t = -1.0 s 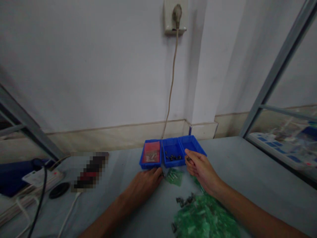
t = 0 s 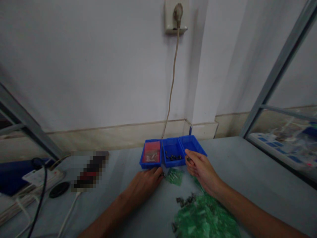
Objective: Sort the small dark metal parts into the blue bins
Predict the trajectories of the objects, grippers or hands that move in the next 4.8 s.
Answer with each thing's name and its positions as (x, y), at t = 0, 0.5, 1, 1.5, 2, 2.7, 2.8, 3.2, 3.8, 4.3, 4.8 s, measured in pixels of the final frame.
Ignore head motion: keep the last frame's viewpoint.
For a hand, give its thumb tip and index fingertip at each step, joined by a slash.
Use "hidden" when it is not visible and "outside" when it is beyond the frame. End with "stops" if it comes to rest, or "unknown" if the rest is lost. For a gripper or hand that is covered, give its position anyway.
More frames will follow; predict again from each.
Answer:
small dark metal part: (189, 159) (189, 159) (188, 159) (188, 160) (189, 159) (188, 157) (186, 155) (181, 157) (181, 158) (190, 155) (183, 155)
right hand: (187, 149)/(192, 164) (186, 150)/(193, 164) (186, 150)/(192, 164) (186, 150)/(193, 164) (186, 150)/(192, 163) (186, 150)/(189, 161) (186, 150)/(186, 160) (179, 158)/(182, 159) (182, 155)/(181, 160) (188, 149)/(189, 161) (184, 153)/(185, 157)

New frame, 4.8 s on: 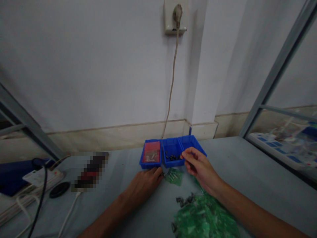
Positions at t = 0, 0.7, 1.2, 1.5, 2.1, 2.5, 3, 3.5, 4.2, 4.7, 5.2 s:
small dark metal part: (182, 155) (178, 159) (189, 153) (187, 153) (181, 158) (179, 161) (182, 156) (186, 154) (178, 158) hidden hidden
right hand: (184, 153)/(185, 157) (178, 159)/(179, 160) (188, 149)/(189, 159) (187, 149)/(185, 158) (180, 159)/(183, 158) (177, 163)/(181, 160) (183, 153)/(182, 161) (186, 150)/(186, 158) (182, 160)/(178, 156) (178, 170)/(174, 160) (176, 178)/(175, 176)

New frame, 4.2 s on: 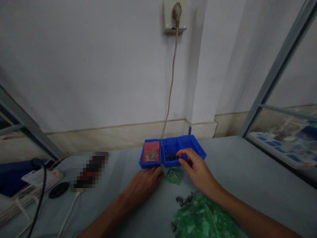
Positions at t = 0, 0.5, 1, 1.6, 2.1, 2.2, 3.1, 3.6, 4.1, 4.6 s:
right hand: (181, 159)/(178, 156) (178, 169)/(174, 159) (176, 177)/(174, 175) (174, 214)/(174, 201) (171, 183)/(171, 186) (172, 173)/(171, 178) (181, 155)/(181, 159) (182, 153)/(181, 157) (180, 156)/(179, 154) (179, 159)/(178, 157)

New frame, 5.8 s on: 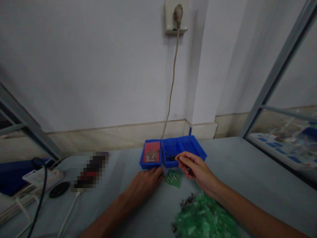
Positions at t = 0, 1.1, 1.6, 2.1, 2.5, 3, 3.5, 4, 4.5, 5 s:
small dark metal part: (177, 159) (176, 162) (180, 162) (177, 159) (177, 161) (176, 162) (184, 155) (178, 158) (177, 158) hidden
right hand: (180, 156)/(176, 159) (178, 159)/(174, 163) (180, 156)/(180, 171) (179, 157)/(177, 161) (177, 162)/(177, 163) (177, 161)/(176, 161) (183, 151)/(186, 164) (179, 158)/(180, 160) (180, 163)/(176, 155) (178, 169)/(174, 160)

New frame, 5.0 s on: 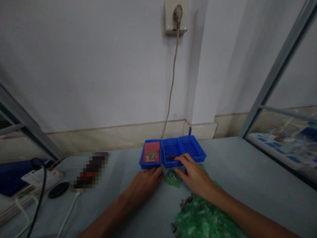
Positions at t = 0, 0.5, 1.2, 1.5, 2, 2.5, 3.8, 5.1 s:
small dark metal part: hidden hidden hidden hidden hidden (169, 191) (170, 187) (176, 171)
right hand: (178, 169)/(174, 160) (172, 192)/(170, 187) (175, 219)/(174, 201) (174, 210)/(175, 201) (175, 200)/(175, 200) (172, 191)/(169, 195) (170, 189)/(172, 187) (176, 168)/(185, 181)

